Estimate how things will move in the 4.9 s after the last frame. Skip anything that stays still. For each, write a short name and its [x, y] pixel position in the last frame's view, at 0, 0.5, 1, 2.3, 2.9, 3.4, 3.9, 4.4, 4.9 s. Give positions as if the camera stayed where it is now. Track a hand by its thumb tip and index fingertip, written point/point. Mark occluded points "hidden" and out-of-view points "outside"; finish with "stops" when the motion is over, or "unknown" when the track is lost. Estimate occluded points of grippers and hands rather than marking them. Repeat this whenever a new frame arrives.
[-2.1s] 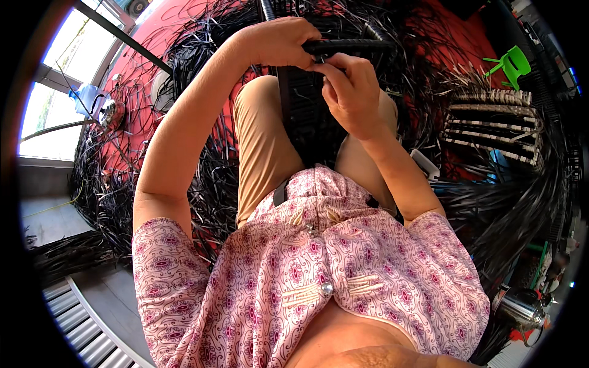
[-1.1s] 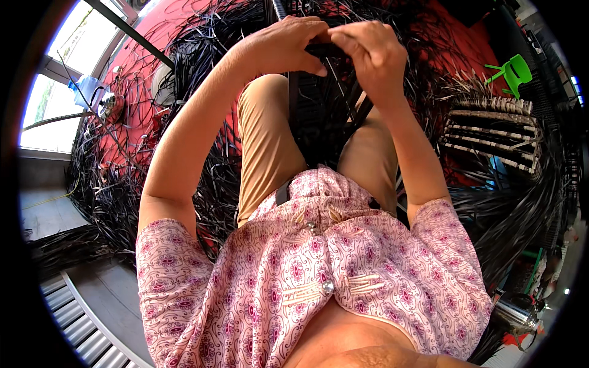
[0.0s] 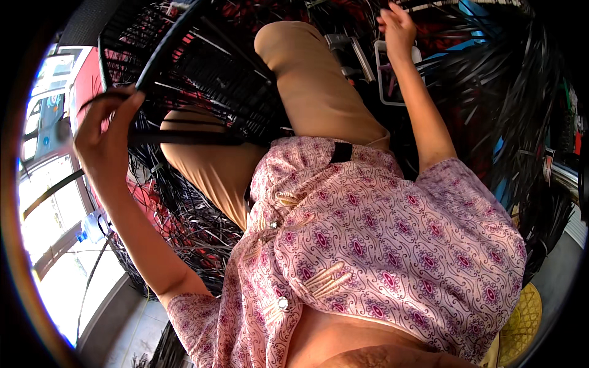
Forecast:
black woven chair frame: [207, 83] [184, 99] [187, 108] [243, 75] [242, 79] [208, 44] [213, 65] [197, 78] [197, 71]
gray and red staple gun: [348, 55] [347, 62] [348, 53] [258, 95] [260, 91] [227, 118] [347, 21] [330, 46] [334, 58]
black plastic rattan strip: [103, 98] hidden hidden [135, 58] [136, 58] [129, 80] [124, 100] [121, 119] [101, 134]
left hand: [127, 109]/[124, 108] [101, 181]/[102, 170] [108, 168]/[106, 156] [161, 72]/[155, 88] [161, 73]/[155, 88] [157, 90]/[146, 103] [162, 106]/[146, 112] [151, 114]/[144, 113] [137, 123]/[127, 121]
right hand: [376, 9]/[379, 3] [336, 76]/[347, 64] [346, 66]/[358, 55] [264, 153]/[242, 130] [259, 153]/[235, 129] [251, 155]/[229, 109] [335, 60]/[351, 23] [329, 61]/[337, 44] [333, 63]/[338, 56]

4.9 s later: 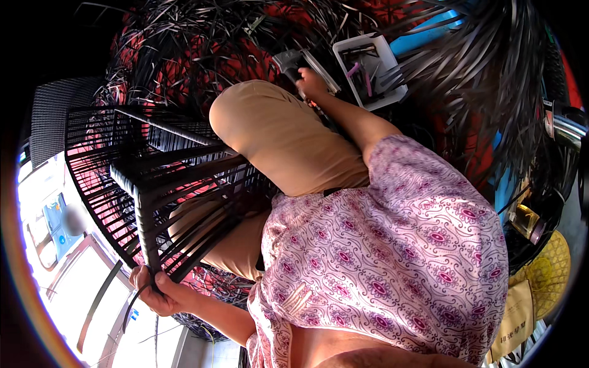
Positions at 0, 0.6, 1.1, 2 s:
black woven chair frame: [170, 166] [190, 177] [183, 150] [183, 150]
pink-handled snips: [359, 74] [330, 68] [290, 63] [163, 152]
black plastic rattan strip: [132, 302] [122, 292] [118, 262] [119, 200]
left hand: [153, 277]/[143, 274] [156, 261]/[148, 257] [231, 218]/[190, 186] [120, 210]/[107, 202]
right hand: [300, 80]/[302, 70] [357, 62]/[359, 64] [311, 101]/[286, 89] [188, 173]/[145, 159]

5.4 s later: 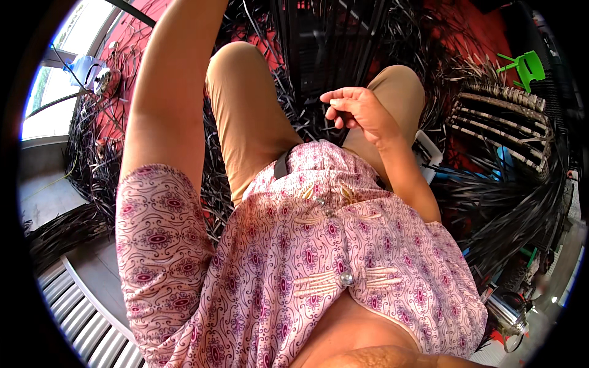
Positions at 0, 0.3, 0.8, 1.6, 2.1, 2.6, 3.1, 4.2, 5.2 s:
black woven chair frame: [327, 46] [325, 52] [329, 83] [334, 95] [334, 98] [335, 104] [336, 104] [342, 96] [349, 76]
black plastic rattan strip: hidden [386, 125] [356, 124] [349, 49] [337, 38] hidden hidden hidden [329, 87]
left hand: outside outside [325, 80]/[327, 61] [336, 85]/[324, 66] [338, 83]/[325, 68] [337, 81]/[324, 65] [331, 79]/[330, 59] [330, 82]/[345, 62] [325, 77]/[342, 56]
right hand: [333, 104]/[323, 101] [370, 90]/[353, 87] [349, 109]/[335, 91] [340, 32]/[343, 41] outside [312, 1]/[312, 6] [314, 9]/[314, 12] [386, 48]/[391, 44] [334, 93]/[331, 86]

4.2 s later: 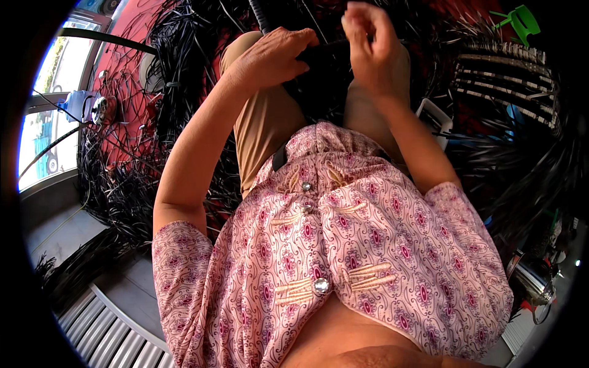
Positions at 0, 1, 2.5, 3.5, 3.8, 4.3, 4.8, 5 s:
black woven chair frame: [322, 78] [326, 57] [333, 59] [308, 82] [308, 86] [308, 87] [317, 93] [318, 90]
black plastic rattan strip: hidden [306, 73] [309, 73] [319, 71] [321, 70] [324, 80] [361, 105] [362, 87]
left hand: [303, 68]/[314, 43] [297, 63]/[309, 38] [304, 63]/[315, 39] [318, 60]/[308, 47] [318, 61]/[308, 47] [319, 61]/[307, 48] [320, 68]/[310, 46] [322, 56]/[313, 44]
right hand: [349, 17]/[352, 11] [312, 77]/[308, 71] [313, 68]/[311, 75] [320, 72]/[317, 82] [320, 72]/[319, 83] [319, 87]/[320, 94] [325, 48]/[323, 67] [315, 38]/[315, 55]

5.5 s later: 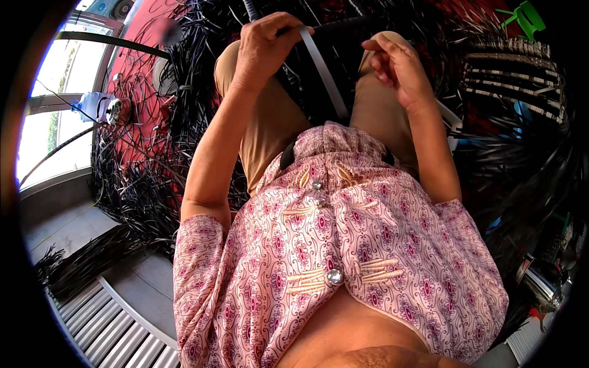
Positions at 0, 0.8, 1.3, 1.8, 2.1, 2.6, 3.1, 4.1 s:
black woven chair frame: [331, 64] [277, 45] [286, 27] [295, 37] [291, 40] [289, 46] [280, 52] [291, 46]
gray and red staple gun: hidden [410, 91] [404, 100] [416, 98] [461, 108] [453, 118] [373, 66] [490, 55]
black plastic rattan strip: [322, 69] hidden hidden outside outside outside outside hidden
left hand: [309, 31]/[301, 29] outside [136, 2]/[138, 7] outside outside outside outside outside
right hand: [380, 36]/[364, 47] [444, 108]/[441, 107] [389, 110]/[400, 106] [410, 102]/[412, 106] [453, 106]/[459, 104] [429, 126]/[433, 92] [352, 133]/[366, 41] [448, 83]/[453, 84]

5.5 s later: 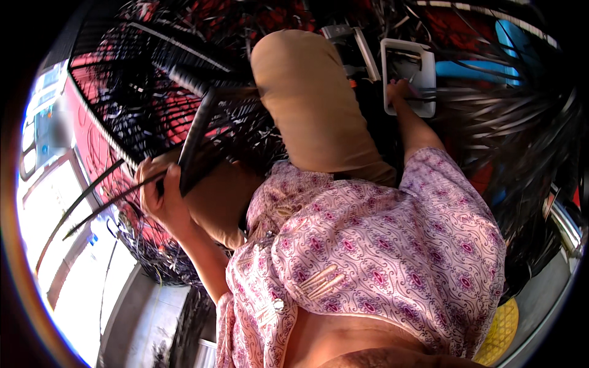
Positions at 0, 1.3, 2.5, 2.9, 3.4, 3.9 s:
black woven chair frame: [179, 101] [223, 122] [223, 122] [223, 122] [217, 126] [198, 105]
pink-handled snips: hidden [318, 68] [213, 99] [247, 66] [370, 83] hidden
black plastic rattan strip: [106, 204] [206, 121] [174, 123] hidden hidden hidden
left hand: [172, 166]/[167, 167] [197, 127]/[191, 126] [170, 115]/[166, 116] [108, 89]/[97, 85] [177, 114]/[164, 119] [79, 85]/[86, 89]
right hand: [395, 79]/[399, 82] [317, 87]/[299, 49] [234, 81]/[209, 71] [253, 71]/[257, 28] [363, 15]/[382, 3] [242, 102]/[236, 79]

